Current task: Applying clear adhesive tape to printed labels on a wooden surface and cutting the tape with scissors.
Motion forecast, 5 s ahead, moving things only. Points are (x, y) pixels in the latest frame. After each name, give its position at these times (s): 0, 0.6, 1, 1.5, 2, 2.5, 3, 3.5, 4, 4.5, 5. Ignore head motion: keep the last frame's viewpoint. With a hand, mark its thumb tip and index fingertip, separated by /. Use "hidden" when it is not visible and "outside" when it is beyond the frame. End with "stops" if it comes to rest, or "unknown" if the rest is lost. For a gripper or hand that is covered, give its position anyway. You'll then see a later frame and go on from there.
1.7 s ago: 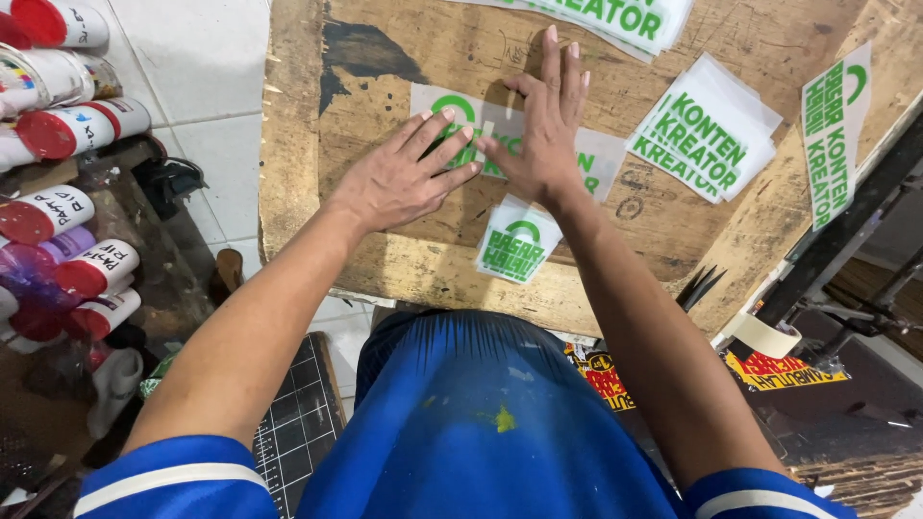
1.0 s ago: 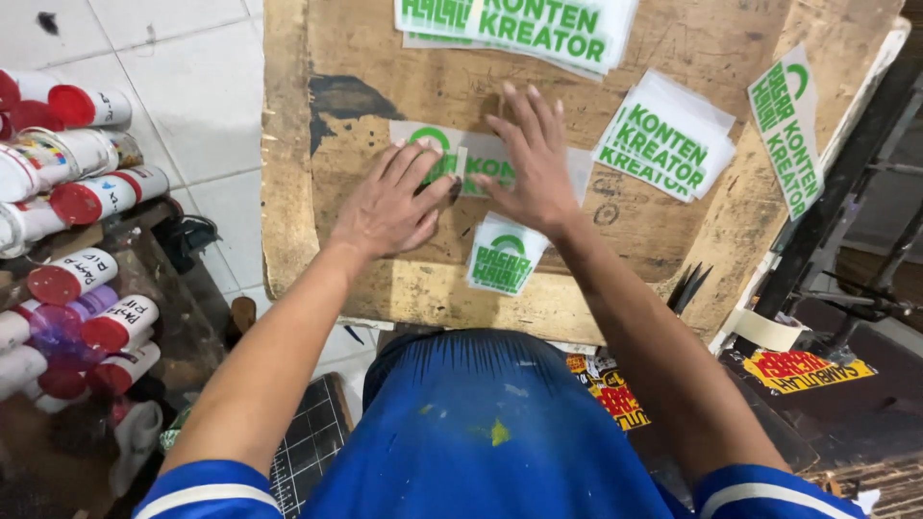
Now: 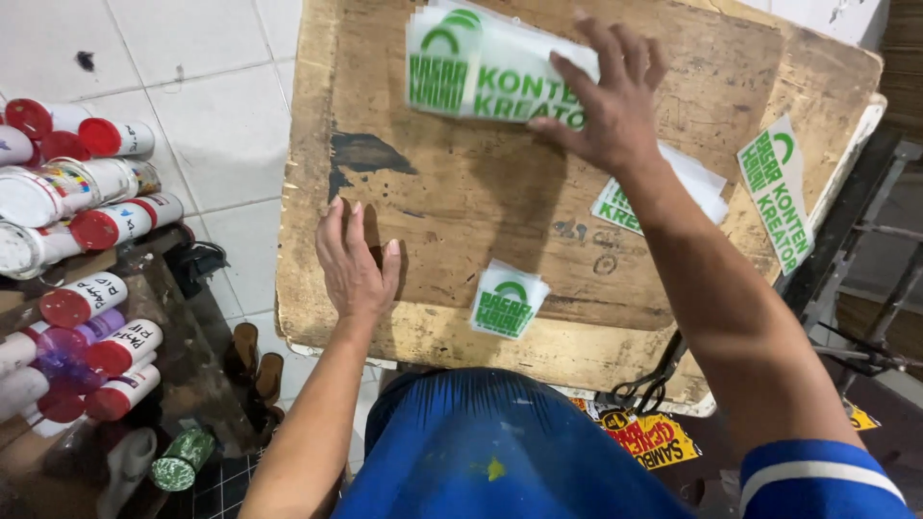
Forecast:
long Pasar Halal Konten Kreator label: (505, 79) (528, 86) stops
small Pasar Halal logo label: (508, 301) (508, 301) (508, 301) (512, 301) (451, 231) (418, 203) stops
Konten Kreator text label: (666, 187) (666, 187) (666, 187) (677, 204) (565, 260) (524, 213) stops
left hand: (393, 240)/(357, 207) (400, 244)/(369, 209) (432, 292)/(427, 258) (516, 319)/(517, 290) (448, 257)/(440, 226) (427, 244)/(430, 210) (436, 266)/(442, 224) stops
right hand: (527, 125)/(554, 57) (643, 146)/(673, 115) (689, 234)/(716, 208) (702, 236)/(714, 218) (601, 275)/(607, 248) (512, 255)/(524, 218) (496, 275)/(504, 233) stops

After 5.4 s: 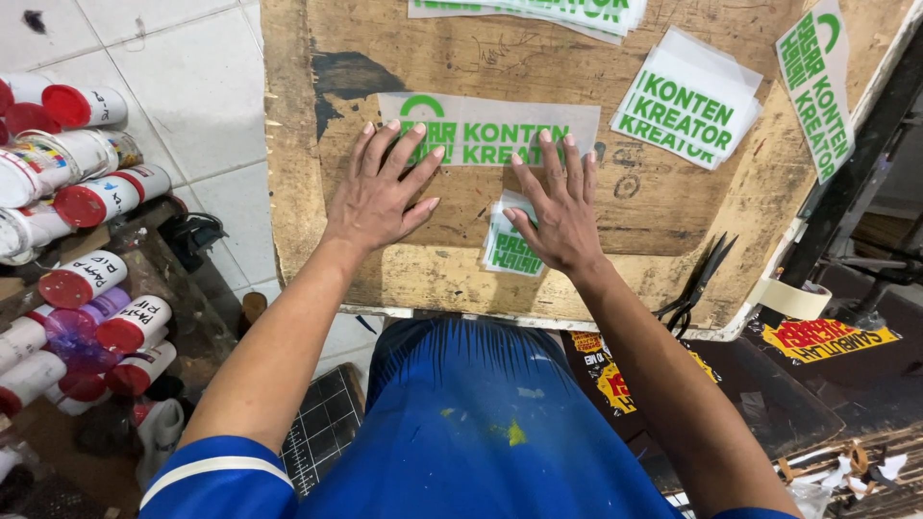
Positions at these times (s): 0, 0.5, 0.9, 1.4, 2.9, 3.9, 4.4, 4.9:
black scissors: (697, 287) (697, 287) (697, 287) (697, 287) (694, 321) (876, 327) (867, 287) (864, 289)
left hand: (438, 198)/(444, 151) (438, 198)/(444, 151) (438, 198)/(444, 151) (438, 197)/(442, 150) (793, 304)/(778, 291) (794, 322)/(784, 322) (768, 309)/(760, 310) (738, 303)/(730, 302)
right hand: (506, 208)/(512, 157) (505, 208)/(512, 157) (505, 209)/(512, 157) (506, 208)/(512, 157) (685, 337)/(690, 332) (866, 334)/(864, 329) (823, 317)/(860, 317) (818, 315)/(848, 317)

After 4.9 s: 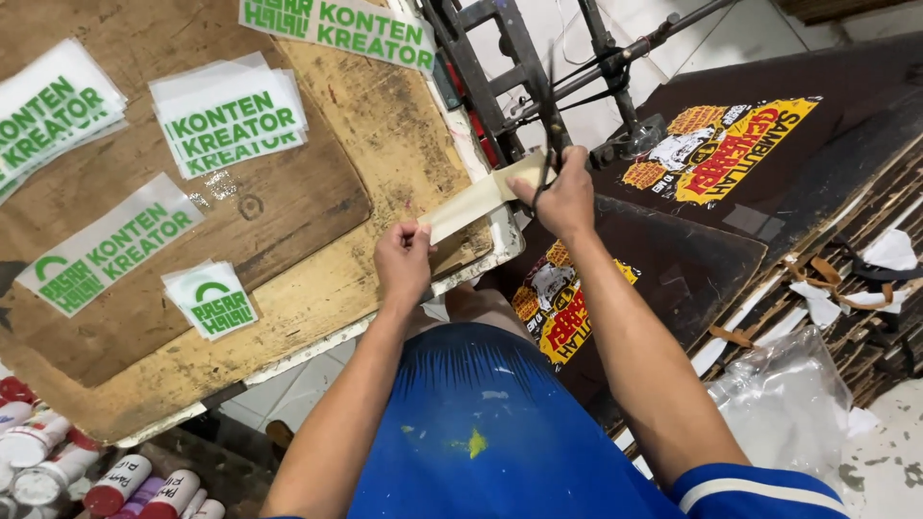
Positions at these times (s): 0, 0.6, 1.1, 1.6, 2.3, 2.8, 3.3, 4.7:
Konten Kreator text label: (141, 228) (141, 228) (141, 228) (141, 228) (141, 228) (141, 228) (141, 228) (102, 235)
black scissors: (552, 127) (560, 244) (468, 293) (446, 276) (440, 270) (438, 267) (392, 288) (201, 275)
small strip of cream tape: hidden hidden hidden hidden hidden (418, 234) (334, 281) hidden
left hand: (425, 229)/(425, 231) (413, 232)/(411, 232) (418, 236)/(416, 236) (419, 240)/(415, 235) (417, 239)/(414, 235) (421, 239)/(416, 237) (333, 288)/(334, 282) (45, 311)/(36, 297)
right hand: (510, 187)/(555, 164) (534, 263)/(562, 244) (478, 326)/(481, 336) (450, 295)/(460, 314) (444, 295)/(458, 314) (442, 298)/(461, 307) (397, 325)/(429, 297) (71, 310)/(97, 295)

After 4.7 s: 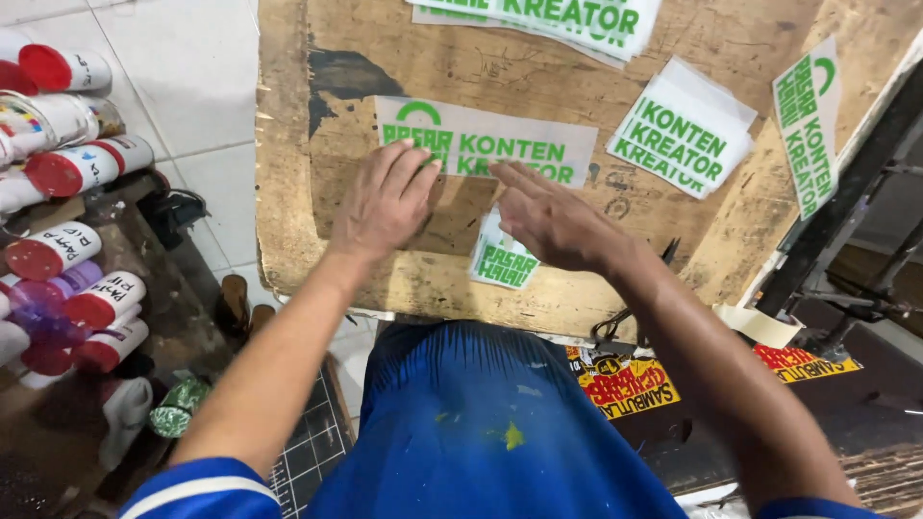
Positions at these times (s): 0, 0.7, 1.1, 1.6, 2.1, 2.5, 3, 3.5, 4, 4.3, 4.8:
small strip of cream tape: hidden hidden hidden hidden hidden hidden hidden (474, 153) (454, 146) stops
left hand: (429, 182)/(437, 165) (430, 189)/(444, 170) (433, 192)/(444, 172) (433, 183)/(443, 169) (433, 183)/(442, 170) (432, 185)/(442, 170) (429, 185)/(441, 172) (415, 180)/(451, 161) stops
right hand: (498, 225)/(508, 217) (506, 219)/(520, 217) (498, 213)/(508, 203) (476, 199)/(486, 184) (479, 199)/(483, 185) (481, 198)/(484, 181) (477, 195)/(483, 184) (482, 132)/(489, 142) (464, 122)/(475, 131) (457, 123)/(470, 133) (457, 123)/(467, 134)

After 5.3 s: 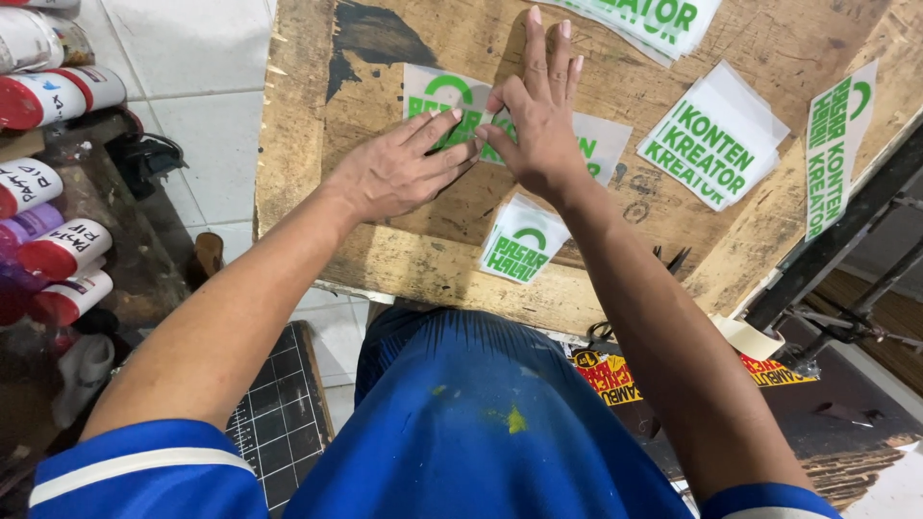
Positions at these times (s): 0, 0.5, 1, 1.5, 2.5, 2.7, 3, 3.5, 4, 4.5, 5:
small Pasar Halal logo label: (443, 105) (441, 106) (441, 106) (439, 111) (437, 82) outside outside outside stops
Konten Kreator text label: (555, 138) (553, 139) (556, 141) (551, 141) (552, 94) outside outside outside stops
Konten Kreator text label: (717, 136) (717, 136) (717, 136) (717, 136) (717, 136) (717, 136) (717, 136) (717, 136) (718, 144) (751, 162) (682, 242)
small strip of cream tape: (485, 125) (483, 122) (483, 123) (480, 129) (474, 92) outside outside outside stops
left hand: (433, 169)/(470, 155) (433, 168)/(473, 154) (455, 173)/(473, 157) (413, 189)/(403, 146) (357, 148)/(314, 97) (358, 142)/(319, 92) (368, 137)/(326, 93) (417, 181)/(395, 132) (533, 270)/(532, 240) (525, 260)/(534, 233) (506, 261)/(514, 238)
right hand: (483, 123)/(498, 115) (475, 106)/(499, 74) (508, 98)/(511, 81) (535, 174)/(574, 105) (561, 113)/(590, 52) outside (624, 7)/outside (752, 196)/(790, 170) (731, 170)/(773, 151) (769, 219)/(776, 204) (686, 285)/(696, 269)

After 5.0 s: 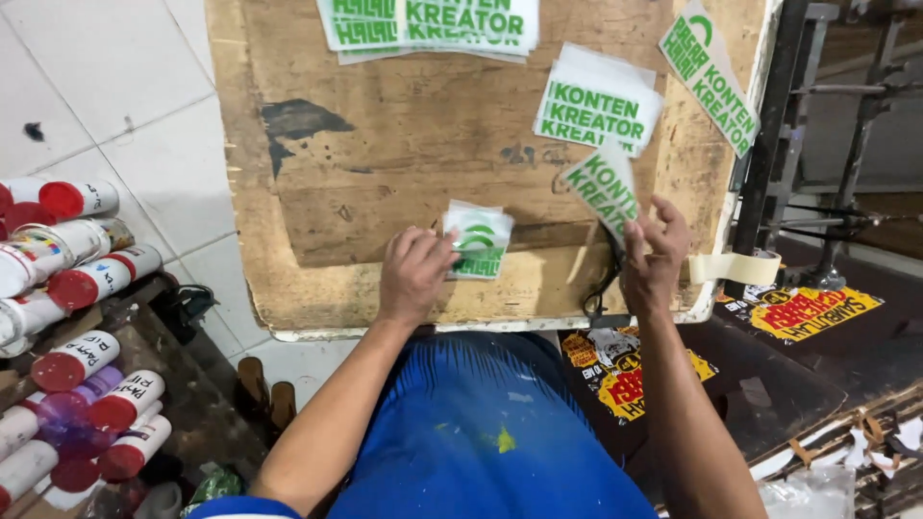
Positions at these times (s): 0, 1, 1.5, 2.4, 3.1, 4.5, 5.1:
small Pasar Halal logo label: (476, 242) (385, 167) stops
Konten Kreator text label: (606, 192) (471, 160) stops
left hand: (458, 257)/(457, 234) (409, 223)/(405, 184) stops
right hand: (628, 227)/(632, 211) (474, 221)/(472, 179) stops

